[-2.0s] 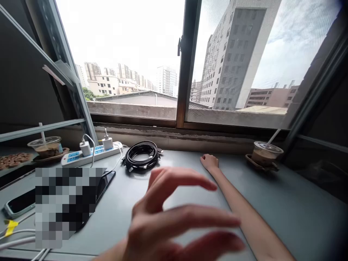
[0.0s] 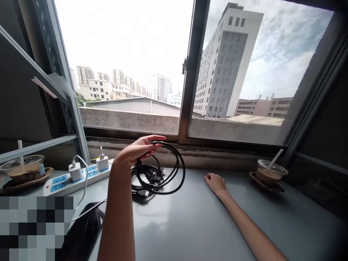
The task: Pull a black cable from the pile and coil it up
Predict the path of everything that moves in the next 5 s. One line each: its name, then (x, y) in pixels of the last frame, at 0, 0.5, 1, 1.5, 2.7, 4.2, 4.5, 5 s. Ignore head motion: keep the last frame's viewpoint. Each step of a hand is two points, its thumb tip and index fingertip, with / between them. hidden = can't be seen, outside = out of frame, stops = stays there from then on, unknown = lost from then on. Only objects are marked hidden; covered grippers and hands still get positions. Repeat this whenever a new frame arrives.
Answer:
black HDMI cable: (162, 167) (174, 172) (199, 154) (193, 158) (199, 152) (202, 149) (207, 146) (221, 147)
left hand: (166, 146)/(166, 141) (177, 138)/(174, 126) (198, 125)/(191, 125) (190, 123)/(186, 125) (177, 138)/(175, 136) (194, 121)/(192, 120) (200, 120)/(195, 118) (202, 130)/(198, 127)
right hand: (207, 176)/(208, 182) (187, 137)/(175, 145) (179, 141)/(177, 138) unknown

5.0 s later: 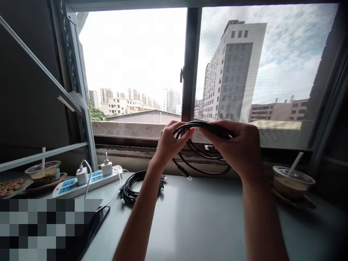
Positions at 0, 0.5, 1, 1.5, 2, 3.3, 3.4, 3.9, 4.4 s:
black HDMI cable: (202, 144) (191, 128) (210, 128) (210, 135) (199, 141) (198, 139) (199, 140) (211, 152) (194, 144)
left hand: (193, 130)/(190, 128) (178, 122)/(166, 138) (193, 127)/(182, 141) (198, 133)/(194, 143) (187, 116)/(167, 139) (194, 117)/(180, 142) (200, 120)/(183, 144) (217, 131)/(190, 149) (195, 121)/(175, 140)
right hand: (202, 129)/(204, 129) (207, 124)/(203, 125) (220, 125)/(217, 136) (225, 122)/(219, 131) (209, 125)/(203, 136) (188, 150)/(197, 145) (186, 150)/(192, 149) (189, 143)/(190, 136) (199, 140)/(203, 131)

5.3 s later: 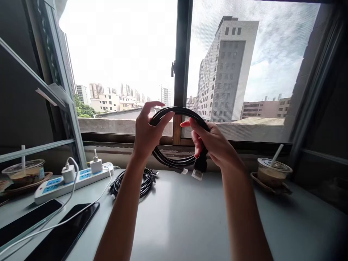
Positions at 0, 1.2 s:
black HDMI cable: (180, 138) (180, 146)
left hand: (173, 113)/(168, 116) (174, 118)/(160, 130)
right hand: (187, 119)/(180, 125) (186, 123)/(184, 115)

